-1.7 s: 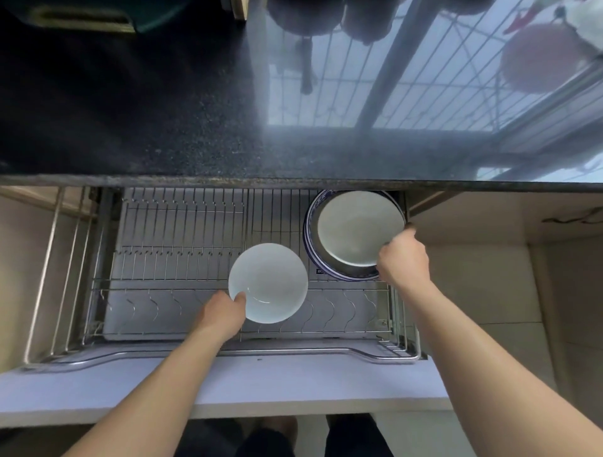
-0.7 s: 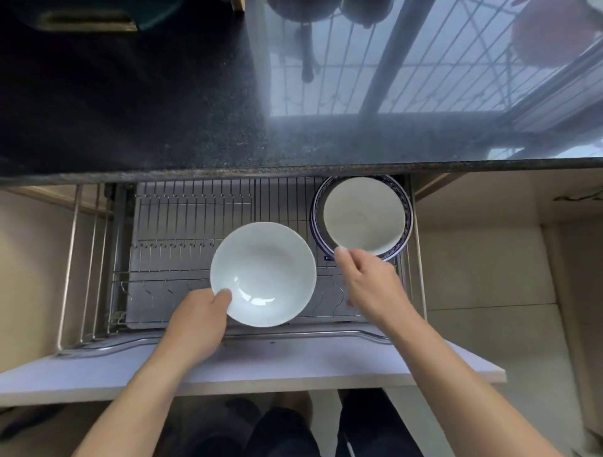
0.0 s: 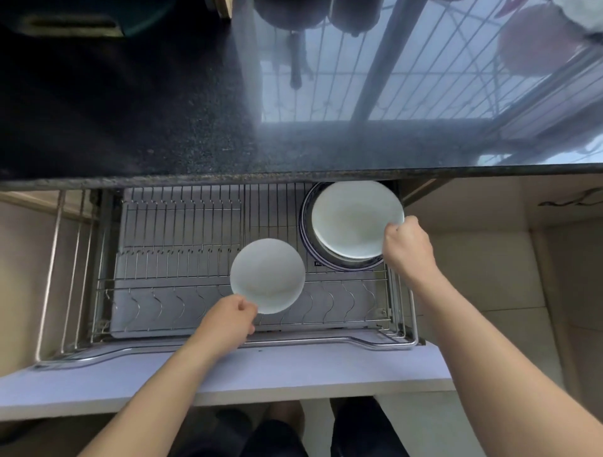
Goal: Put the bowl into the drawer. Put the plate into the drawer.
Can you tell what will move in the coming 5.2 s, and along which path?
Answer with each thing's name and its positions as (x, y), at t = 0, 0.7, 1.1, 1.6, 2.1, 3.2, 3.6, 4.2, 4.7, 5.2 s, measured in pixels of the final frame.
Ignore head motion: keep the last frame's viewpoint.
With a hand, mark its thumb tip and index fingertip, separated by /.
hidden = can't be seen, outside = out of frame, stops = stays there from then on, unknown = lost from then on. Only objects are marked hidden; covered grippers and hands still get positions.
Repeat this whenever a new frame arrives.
white bowl: (268, 275) (267, 275) (258, 294) (395, 246) (367, 224) (542, 318) hidden hidden hidden hidden
left hand: (251, 305)/(253, 318) (240, 289)/(248, 280) (213, 310)/(231, 299) (248, 341)/(237, 373) (227, 361)/(223, 383) outside unknown
right hand: (398, 229)/(398, 233) (386, 227)/(399, 231) (332, 283)/(329, 306) (432, 255)/(425, 251) (402, 238)/(403, 239) outside unknown

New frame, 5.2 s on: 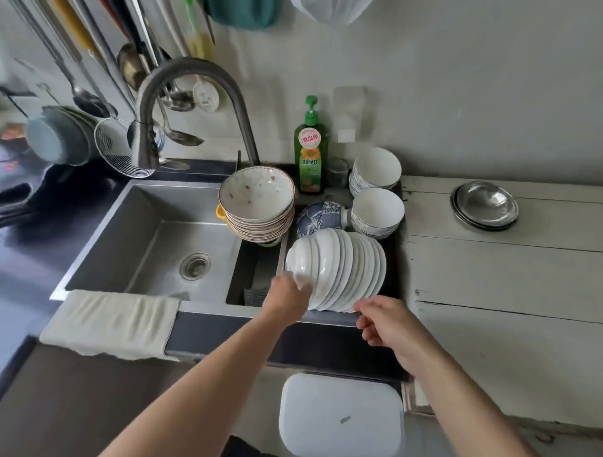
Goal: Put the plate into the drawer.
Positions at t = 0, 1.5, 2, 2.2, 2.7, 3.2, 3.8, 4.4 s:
small white plate with faint floral print: (300, 263) (298, 256) (273, 262) (247, 298) (203, 367) (209, 372) (229, 350) (232, 344)
white plate with blue base mark: (320, 268) (320, 268) (320, 268) (320, 268) (320, 268) (320, 268) (313, 265) (303, 255)
left hand: (307, 284)/(299, 288) (319, 264)/(308, 271) (290, 262)/(290, 276) (236, 302)/(240, 303) (170, 394)/(173, 388) (174, 402)/(180, 395) (200, 373)/(207, 368) (206, 364)/(208, 362)
right hand: (360, 306)/(352, 312) (362, 318)/(353, 323) (350, 314)/(343, 322) (344, 312)/(339, 324) (316, 284)/(295, 266) (313, 272)/(303, 270) (333, 260)/(318, 267) (339, 254)/(322, 253)

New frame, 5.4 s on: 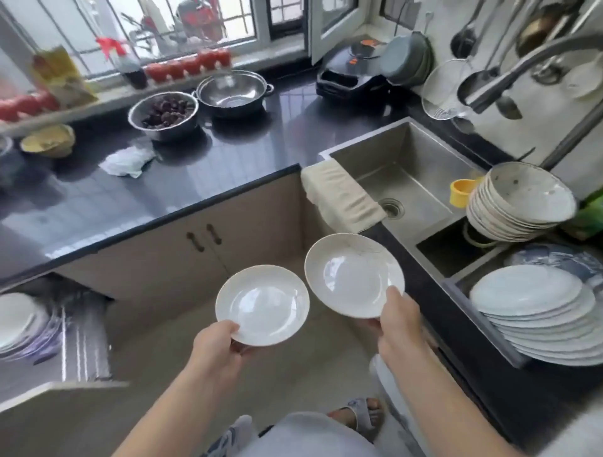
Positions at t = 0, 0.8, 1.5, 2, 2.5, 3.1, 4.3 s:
small white plate with faint floral print: (262, 304) outside outside outside outside outside outside
white plate with blue base mark: (353, 275) outside outside outside outside outside outside
left hand: (234, 339)/(235, 326) outside outside outside outside outside outside
right hand: (383, 292)/(378, 280) outside outside outside outside outside outside

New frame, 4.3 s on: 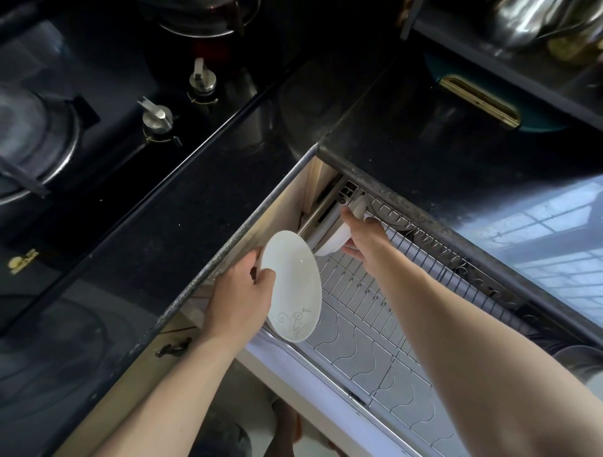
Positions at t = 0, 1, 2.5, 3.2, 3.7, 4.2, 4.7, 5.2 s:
small white plate with faint floral print: (290, 285) (339, 319) (341, 232) (342, 232) (341, 235) (341, 235) hidden hidden
left hand: (265, 269)/(277, 261) (274, 265)/(284, 283) (274, 280)/(284, 277) (276, 283)/(286, 285) (284, 298)/(289, 310) outside unknown
right hand: (342, 207)/(353, 221) (381, 294)/(362, 306) (350, 217)/(353, 223) (357, 205)/(346, 221) (377, 261)/(370, 279) outside unknown

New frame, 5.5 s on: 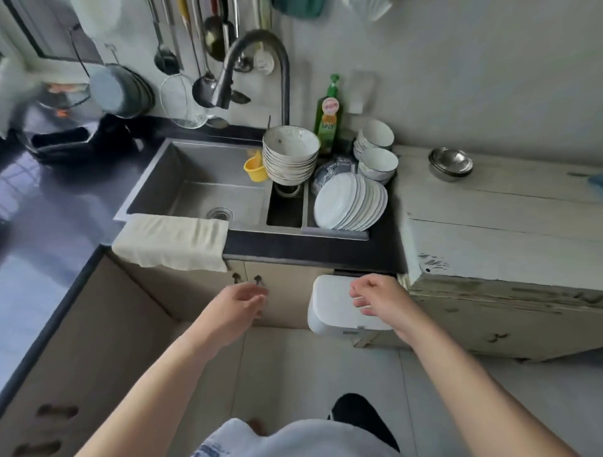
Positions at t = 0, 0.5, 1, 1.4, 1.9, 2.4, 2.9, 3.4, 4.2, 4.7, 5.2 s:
plate with orange deer pattern: (335, 200) (335, 200) (335, 200) (338, 195) (319, 173) (287, 239) (284, 250) (284, 252) (287, 250) (272, 287) outside
plate with orange deer pattern: hidden hidden hidden hidden (360, 172) (360, 172) (360, 172) (360, 172) (356, 170) (324, 177) (237, 397)
left hand: (260, 302)/(271, 299) (307, 231)/(317, 226) (300, 239)/(307, 234) (301, 242)/(306, 238) (309, 235)/(315, 236) (292, 248)/(291, 246) (276, 246)/(286, 243) (276, 246)/(287, 247) (283, 243)/(289, 246) (285, 302)/(280, 299) outside
right hand: (355, 286)/(352, 296) (348, 207)/(342, 209) (356, 192)/(343, 192) (361, 187)/(349, 185) (352, 174)/(339, 156) (332, 223)/(318, 228) (358, 203)/(339, 191) (358, 203)/(347, 195) (356, 170)/(353, 177) (329, 192)/(324, 186) (249, 359)/(244, 368)

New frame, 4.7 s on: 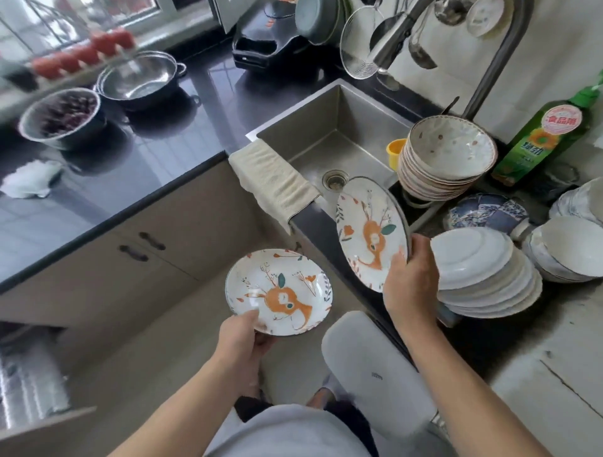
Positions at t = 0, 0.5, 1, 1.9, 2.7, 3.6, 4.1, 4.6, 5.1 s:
plate with orange deer pattern: (279, 291) (30, 434) outside outside outside outside outside outside outside
plate with orange deer pattern: (372, 234) (103, 375) outside outside outside outside outside stops
left hand: (255, 322)/(261, 313) outside outside outside outside outside outside outside outside
right hand: (394, 249)/(398, 236) (172, 344)/(168, 345) outside outside outside outside outside outside outside

